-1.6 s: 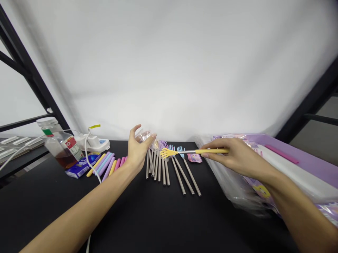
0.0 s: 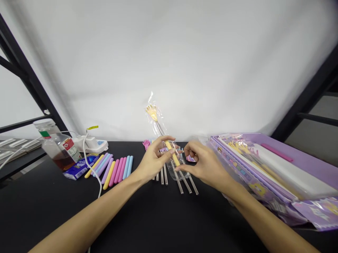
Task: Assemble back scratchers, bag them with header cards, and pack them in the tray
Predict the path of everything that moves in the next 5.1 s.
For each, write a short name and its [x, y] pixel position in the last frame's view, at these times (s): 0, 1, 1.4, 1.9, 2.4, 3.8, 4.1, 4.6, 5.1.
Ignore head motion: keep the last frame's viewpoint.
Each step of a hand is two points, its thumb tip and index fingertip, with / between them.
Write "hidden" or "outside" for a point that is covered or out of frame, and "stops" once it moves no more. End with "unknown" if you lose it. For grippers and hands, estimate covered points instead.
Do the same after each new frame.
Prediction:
yellow back scratcher: [165, 137] [166, 143] [173, 168] [179, 202] [179, 210] [180, 213] [180, 214] [180, 210] [180, 209]
clear plastic bag: [164, 136] [165, 140] [172, 167] [182, 204] [181, 208] [182, 211] [183, 210] stops
pink header card: [191, 157] [191, 157] [191, 157] [191, 157] [191, 157] [178, 147] [177, 145] [176, 150] [177, 146]
left hand: [177, 149]/[175, 140] [177, 160]/[173, 142] [157, 134]/[152, 130] [171, 152]/[165, 132] [179, 164]/[175, 140] [181, 166]/[173, 135] [182, 165]/[173, 133] [182, 164]/[169, 132] [184, 162]/[166, 133]
right hand: [175, 167]/[189, 157] [178, 164]/[182, 162] [192, 188]/[196, 185] [198, 156]/[193, 150] [195, 161]/[184, 148] [185, 145]/[180, 144] [181, 143]/[179, 141] [177, 152]/[175, 144] [182, 148]/[180, 140]

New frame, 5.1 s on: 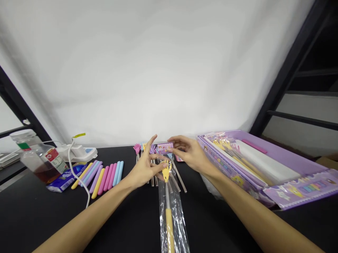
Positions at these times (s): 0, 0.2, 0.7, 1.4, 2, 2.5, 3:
yellow back scratcher: [168, 209] [167, 206] [168, 205] [165, 203] [166, 200] [203, 143] [243, 160]
clear plastic bag: [171, 207] [170, 205] [171, 203] [167, 202] [169, 200] [203, 143] [243, 160]
pink header card: [165, 148] [166, 147] [164, 145] [161, 149] [159, 146] [175, 119] [215, 135]
left hand: [171, 163]/[154, 136] [171, 162]/[155, 135] [170, 158]/[155, 133] [167, 158]/[154, 134] [164, 154]/[156, 135] [174, 127]/[163, 118] [240, 163]/[235, 153]
right hand: [169, 149]/[167, 142] [169, 148]/[168, 141] [168, 147]/[166, 139] [165, 152]/[166, 144] [166, 151]/[170, 138] [196, 143]/[196, 138] [242, 158]/[240, 154]

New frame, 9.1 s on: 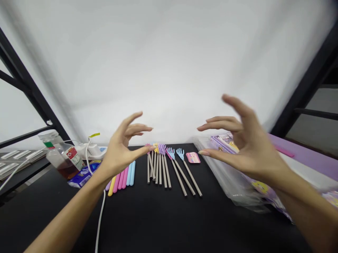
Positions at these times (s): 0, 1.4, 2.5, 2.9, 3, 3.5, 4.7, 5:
pink claw with telescopic metal rod: [151, 164] [151, 164] [152, 153] [162, 145] [167, 141] [174, 150] [204, 145] [203, 147]
pink handle grip: [125, 178] [125, 178] [124, 178] [131, 163] [132, 160] [131, 163] [166, 159] [164, 158]
left hand: [156, 149]/[143, 114] [143, 154]/[147, 152] [126, 171]/[127, 168] [133, 161]/[136, 152] [134, 156]/[138, 144] [132, 167]/[139, 158] [171, 159]/[174, 153] [167, 160]/[171, 154]
right hand: [200, 150]/[214, 103] [179, 161]/[176, 160] [149, 156]/[151, 151] [159, 147]/[164, 138] [165, 142]/[168, 133] [172, 149]/[171, 143] [204, 132]/[201, 144] [200, 137]/[195, 144]

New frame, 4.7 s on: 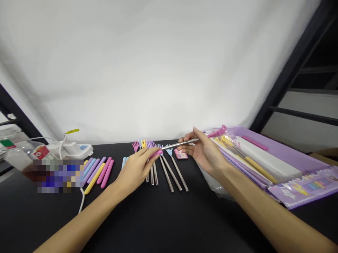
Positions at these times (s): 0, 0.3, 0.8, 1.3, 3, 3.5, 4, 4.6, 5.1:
pink claw with telescopic metal rod: [191, 141] [190, 144] [189, 144] [179, 141] [185, 135] [186, 130] [179, 129] [168, 137] [174, 126]
pink handle grip: [153, 156] [152, 155] [153, 155] [149, 155] [135, 148] [97, 138] [106, 136] [139, 145] [94, 132]
left hand: [158, 156]/[162, 150] [155, 157]/[159, 151] [156, 160]/[160, 153] [158, 154]/[159, 153] [149, 147]/[147, 147] [115, 137]/[116, 139] [127, 137]/[127, 139] [154, 144]/[152, 142] [111, 132]/[114, 131]
right hand: [192, 128]/[188, 140] [188, 133]/[183, 141] [182, 138]/[182, 150] [183, 137]/[184, 142] [203, 123]/[206, 130] [237, 120]/[233, 124] [216, 123]/[217, 126] [166, 135]/[168, 137] [221, 119]/[222, 121]

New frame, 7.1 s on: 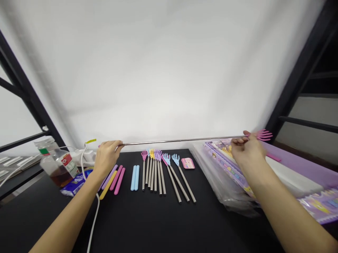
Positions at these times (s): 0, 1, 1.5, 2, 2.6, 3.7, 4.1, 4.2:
pink claw with telescopic metal rod: [193, 140] [178, 152] [188, 143] [195, 142] [179, 156] [203, 150] [196, 149] [195, 148]
pink handle grip: [109, 145] [157, 161] [116, 148] [115, 145] [156, 166] [185, 175] [180, 175] [179, 175]
left hand: [123, 145]/[123, 145] [171, 157]/[170, 169] [129, 146]/[131, 147] [130, 147]/[133, 144] [174, 161]/[172, 177] [203, 158]/[205, 156] [198, 157]/[200, 155] [196, 156]/[199, 155]

